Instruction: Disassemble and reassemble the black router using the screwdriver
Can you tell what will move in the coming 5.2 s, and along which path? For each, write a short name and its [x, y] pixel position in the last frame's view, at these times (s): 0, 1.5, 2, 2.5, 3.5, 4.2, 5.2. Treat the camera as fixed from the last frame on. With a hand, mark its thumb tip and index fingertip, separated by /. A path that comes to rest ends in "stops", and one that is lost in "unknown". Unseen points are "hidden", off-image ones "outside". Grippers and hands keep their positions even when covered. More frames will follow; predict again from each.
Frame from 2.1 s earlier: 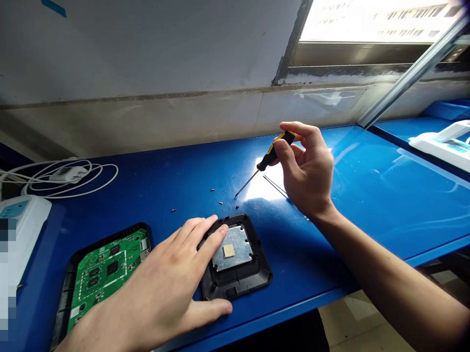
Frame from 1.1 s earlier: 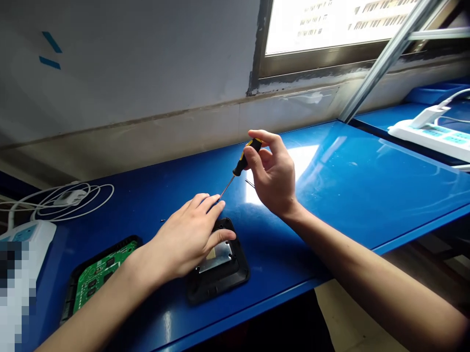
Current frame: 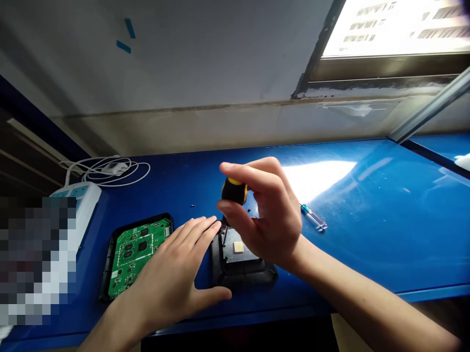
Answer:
black and yellow screwdriver: [232, 198] [220, 212] [213, 215] [210, 221] [202, 228] [198, 236] [205, 231]
left hand: [222, 285]/[222, 226] [232, 294]/[220, 226] stops
right hand: [218, 201]/[215, 175] [229, 206]/[215, 175] [230, 206]/[212, 182] [224, 213]/[207, 187] [219, 219]/[194, 199] [209, 235]/[185, 211] [215, 213]/[190, 199]

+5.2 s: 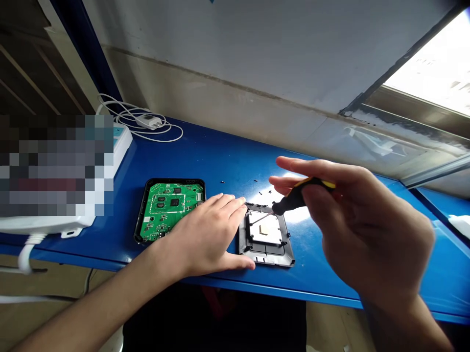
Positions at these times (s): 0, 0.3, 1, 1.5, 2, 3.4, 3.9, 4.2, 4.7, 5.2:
black and yellow screwdriver: [291, 200] [288, 194] [288, 200] [286, 202] [295, 204] [298, 200] [337, 179] [317, 179] [313, 180] [318, 181]
small black screw: [250, 225] [250, 225] [250, 224] [250, 225] [249, 224] [250, 222] [276, 199] [274, 195] [281, 197] [292, 197]
left hand: [255, 266]/[247, 205] [254, 265]/[247, 205] [254, 265]/[247, 205] [255, 265]/[247, 206] [254, 266]/[247, 205] [253, 266]/[246, 205] [254, 268]/[246, 207] [246, 269]/[246, 206] [272, 246]/[269, 200] [270, 229]/[267, 199]
right hand: [301, 187]/[289, 166] [289, 190]/[299, 150] [291, 197]/[290, 171] [295, 201]/[290, 169] [315, 201]/[314, 165] [296, 204]/[316, 165] [340, 169]/[379, 144] [334, 163]/[342, 158] [330, 166]/[331, 162] [328, 167]/[334, 161]

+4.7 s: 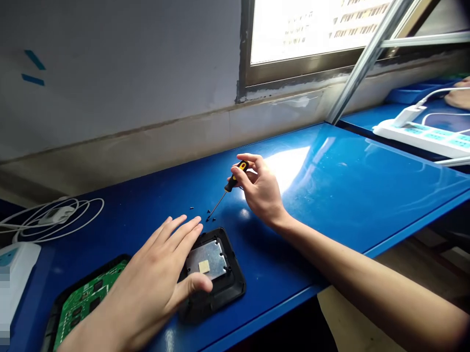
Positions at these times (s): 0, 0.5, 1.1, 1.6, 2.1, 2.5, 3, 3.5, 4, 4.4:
black and yellow screwdriver: [231, 183] [235, 182] [235, 183] [251, 177] [239, 197] [230, 195] stops
metal plate with yellow thermal pad: [206, 263] [206, 263] [206, 263] [206, 263] [206, 263] [206, 263] [206, 256] [203, 245] [192, 248] [190, 246]
small black screw: [208, 219] [218, 215] [217, 214] [212, 217] [207, 219] stops
left hand: [212, 285]/[204, 225] [212, 260]/[210, 220] [215, 253]/[213, 217] [210, 255]/[210, 217] [191, 312]/[184, 241] [201, 310]/[198, 242] [205, 321]/[195, 233] [196, 257]/[200, 227] [188, 257]/[183, 235] [184, 254]/[181, 231]
right hand: [231, 166]/[237, 158] [232, 166]/[236, 157] [233, 166]/[238, 157] [244, 156]/[250, 149] [229, 193]/[230, 189] [211, 290]/[203, 237] [207, 274]/[201, 237] [202, 262]/[198, 227] [204, 262]/[196, 222] [206, 256]/[199, 219]

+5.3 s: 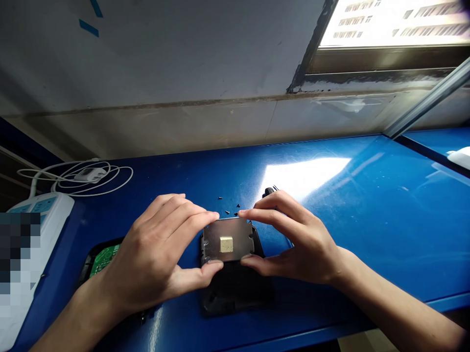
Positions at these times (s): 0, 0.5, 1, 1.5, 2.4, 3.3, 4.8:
metal plate with yellow thermal pad: [228, 241] [230, 254] [229, 268] [218, 261] [219, 244] [232, 251] [219, 246]
left hand: [215, 246]/[215, 221] [219, 245]/[223, 221] [226, 252]/[229, 224] [225, 262]/[225, 229] [211, 254]/[216, 214] [216, 248]/[220, 221] [205, 254]/[210, 215]
right hand: [244, 255]/[243, 215] [235, 280]/[238, 230] [224, 288]/[224, 244] [221, 307]/[223, 212] [227, 261]/[224, 209] [233, 293]/[236, 220] [227, 267]/[226, 214]

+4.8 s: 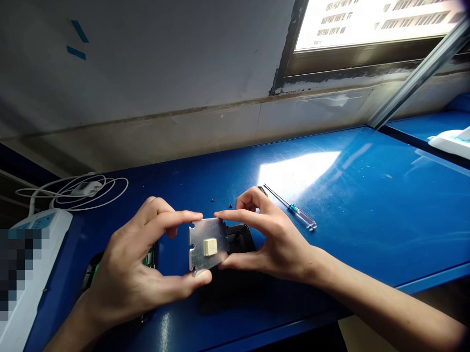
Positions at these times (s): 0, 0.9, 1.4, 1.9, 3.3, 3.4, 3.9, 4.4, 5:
black and yellow screwdriver: [261, 191] [261, 191] [264, 203] [266, 201] [264, 182] [264, 183] [263, 186] stops
metal plate with yellow thermal pad: [209, 244] [226, 256] [227, 257] stops
small black screw: [235, 217] [235, 217] [235, 217] [235, 217] [235, 217] [235, 217] [238, 221] [243, 236] [242, 239]
left hand: [197, 254]/[199, 217] [214, 269]/[212, 250] [221, 273]/[214, 250] [218, 273]/[213, 249] [225, 282]/[229, 249] [226, 284]/[232, 246] [225, 284]/[235, 244] [233, 290]/[235, 245] [234, 291]/[235, 246]
right hand: [219, 265]/[216, 215] [241, 271]/[236, 239] [251, 200]/[257, 191] [260, 199]/[258, 177] [268, 181]/[281, 154] [268, 182]/[281, 154] [265, 184]/[277, 159] [265, 177]/[275, 156] [262, 179]/[270, 160]

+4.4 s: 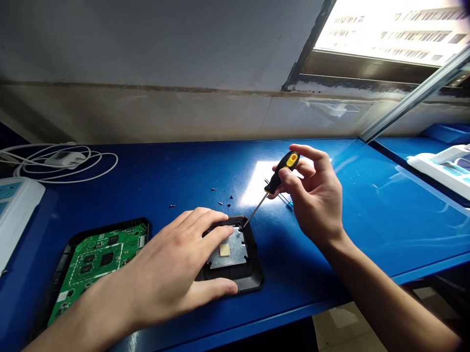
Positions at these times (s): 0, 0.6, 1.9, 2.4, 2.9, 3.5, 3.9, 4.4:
black and yellow screwdriver: [275, 181] [272, 181] [271, 183] [272, 181] [277, 185] [271, 199] [264, 208] [253, 204]
small black screw: [243, 228] [240, 230] [241, 228] [240, 228] [241, 230] [242, 232] [237, 236] [232, 238]
left hand: [231, 280]/[236, 236] [232, 281]/[235, 237] [244, 302]/[238, 232] [249, 285]/[238, 236] [249, 283]/[238, 239] [240, 274]/[237, 240] [236, 309]/[235, 227] [234, 303]/[233, 224]
right hand: [278, 169]/[290, 150] [273, 171]/[284, 153] [271, 169]/[282, 153] [272, 170]/[284, 152] [275, 183]/[296, 148] [260, 199]/[258, 164] [273, 198]/[251, 156] [245, 198]/[240, 164]

